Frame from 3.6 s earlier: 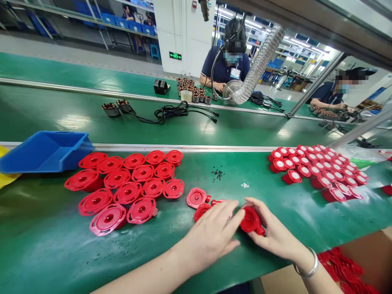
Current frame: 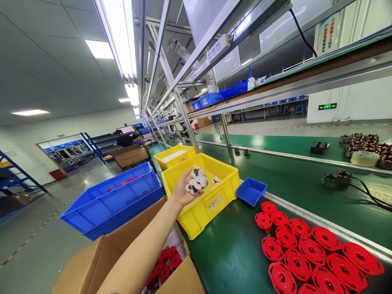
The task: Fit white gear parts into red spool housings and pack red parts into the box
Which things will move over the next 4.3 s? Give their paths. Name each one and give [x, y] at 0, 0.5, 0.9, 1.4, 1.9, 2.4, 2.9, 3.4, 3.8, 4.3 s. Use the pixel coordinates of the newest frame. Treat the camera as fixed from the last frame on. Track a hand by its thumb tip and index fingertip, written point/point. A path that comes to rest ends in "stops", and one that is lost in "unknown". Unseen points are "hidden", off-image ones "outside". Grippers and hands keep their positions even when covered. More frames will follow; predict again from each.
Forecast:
bunch of white gears: [197, 181] outside outside [314, 278] [298, 255] [296, 254] [297, 256] [299, 258] [302, 262] [319, 276]
left hand: [194, 169]/[201, 172] outside outside [312, 260]/[327, 266] [297, 238]/[307, 241] [296, 237]/[305, 239] [298, 240]/[307, 243] [300, 242]/[309, 244] [302, 247]/[313, 249] [330, 287]/[344, 270]

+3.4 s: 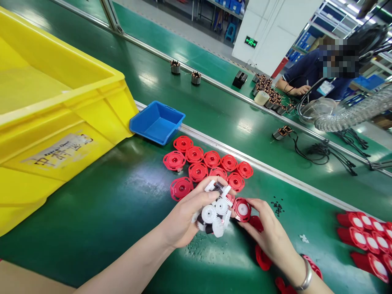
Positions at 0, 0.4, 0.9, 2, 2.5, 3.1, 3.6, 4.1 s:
bunch of white gears: [215, 210] [217, 214] [232, 223] [208, 200] [202, 197] [202, 198] [203, 198] [213, 208]
red spool housing: [236, 181] [236, 181] [236, 181] [236, 181] [236, 181] [236, 181] [235, 181] [241, 190]
white gear with black shaft: hidden hidden hidden [249, 183] [240, 179] [234, 182] [235, 180] [242, 189]
left hand: [220, 193]/[226, 187] [221, 198]/[229, 191] [243, 235]/[252, 205] [210, 185]/[212, 181] [202, 181]/[205, 176] [202, 180]/[206, 177] [204, 183]/[207, 179] [217, 194]/[221, 189]
right hand: [244, 222]/[246, 207] [244, 226]/[248, 203] [240, 229]/[238, 202] [248, 186]/[244, 182] [239, 183]/[233, 178] [240, 190]/[238, 174] [238, 191]/[236, 175] [239, 194]/[236, 180]

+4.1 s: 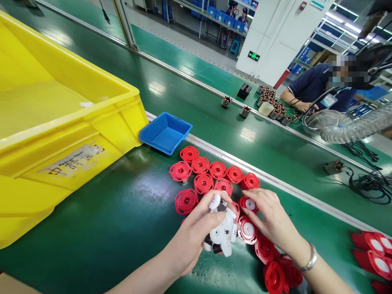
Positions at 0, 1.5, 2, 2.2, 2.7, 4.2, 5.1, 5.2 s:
bunch of white gears: [222, 227] [225, 230] [225, 230] [225, 230] [225, 230] [228, 231] [231, 250] [232, 252]
red spool housing: [251, 181] [251, 181] [251, 182] [251, 184] [250, 180] [251, 172] [266, 196] [266, 196]
white gear with black shaft: hidden [256, 178] [253, 181] [252, 183] [251, 179] [251, 171] [267, 196] [267, 196]
left hand: [227, 211]/[229, 205] [228, 217]/[235, 211] [230, 217]/[236, 213] [229, 216]/[235, 211] [229, 216]/[235, 211] [230, 217]/[237, 214] [241, 230]/[242, 228] [242, 235]/[243, 231]
right hand: [246, 209]/[243, 193] [254, 182]/[250, 175] [255, 191]/[255, 176] [255, 191]/[255, 178] [253, 190]/[254, 177] [249, 186]/[253, 163] [242, 228]/[222, 219] [243, 234]/[226, 218]

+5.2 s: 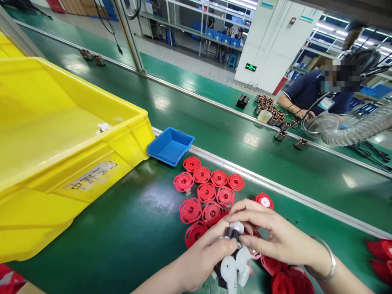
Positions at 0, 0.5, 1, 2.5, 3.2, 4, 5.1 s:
bunch of white gears: [233, 258] [224, 246] [228, 253] [226, 246] [231, 256] [228, 251] [203, 217]
red spool housing: [236, 182] [236, 182] [236, 182] [248, 193] stops
white gear with black shaft: [236, 229] [249, 183] [240, 179] hidden [251, 191] stops
white gear with black shaft: hidden hidden hidden [227, 222] [242, 223] [245, 214] hidden
left hand: [242, 241]/[244, 238] [230, 216]/[235, 218] [232, 226]/[238, 227] [231, 219]/[238, 220] [240, 224]/[244, 232] [233, 217]/[238, 217] [197, 192]/[204, 189]
right hand: [244, 241]/[226, 225] [249, 187]/[247, 182] [237, 182]/[233, 178] [251, 212]/[241, 193] [245, 234]/[243, 220] [248, 220]/[242, 209] [237, 227]/[224, 219]

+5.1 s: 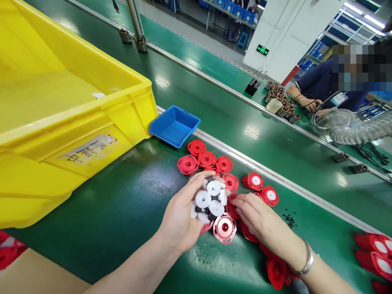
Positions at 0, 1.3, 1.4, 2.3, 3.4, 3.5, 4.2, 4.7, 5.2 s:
bunch of white gears: [209, 201] [228, 224] [232, 236] [212, 201] [216, 211] [217, 211] outside [210, 273] [217, 262]
red spool housing: [225, 228] [225, 228] [225, 228] [225, 228] [225, 228] [225, 228] [225, 228] [223, 233] [232, 233]
left hand: [205, 176]/[212, 173] [230, 191]/[236, 191] [239, 199]/[243, 198] [213, 180]/[216, 176] [219, 188]/[223, 186] [219, 188]/[223, 185] outside/[214, 269] [217, 276]/[222, 228] [227, 269]/[233, 224]
right hand: [241, 213]/[229, 204] [252, 212]/[250, 194] [248, 220]/[242, 199] [235, 241]/[227, 232] [231, 244]/[221, 228] [232, 246]/[223, 226] [244, 245]/[237, 232] [266, 275]/[249, 254] [261, 293]/[242, 286]

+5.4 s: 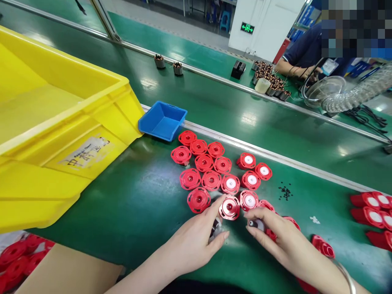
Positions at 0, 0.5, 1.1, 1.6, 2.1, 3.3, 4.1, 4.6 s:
bunch of white gears: [215, 229] [214, 227] [215, 228] [215, 228] [215, 228] [210, 231] [178, 223] [173, 223]
white gear with black shaft: [256, 224] [236, 208] [234, 208] [231, 209] [227, 207] hidden hidden hidden
white gear with black shaft: hidden hidden hidden hidden hidden hidden [197, 207] [199, 198]
left hand: [226, 233]/[226, 197] [222, 232]/[225, 196] [221, 231]/[223, 196] [221, 230]/[224, 197] [220, 231]/[224, 197] [217, 243]/[222, 192] [186, 217]/[190, 202] [182, 218]/[188, 206]
right hand: [252, 231]/[245, 221] [235, 214]/[224, 209] [233, 213]/[222, 203] [233, 215]/[221, 205] [237, 226]/[230, 203] [224, 232]/[218, 211] [202, 209]/[193, 204] [200, 203]/[190, 199]

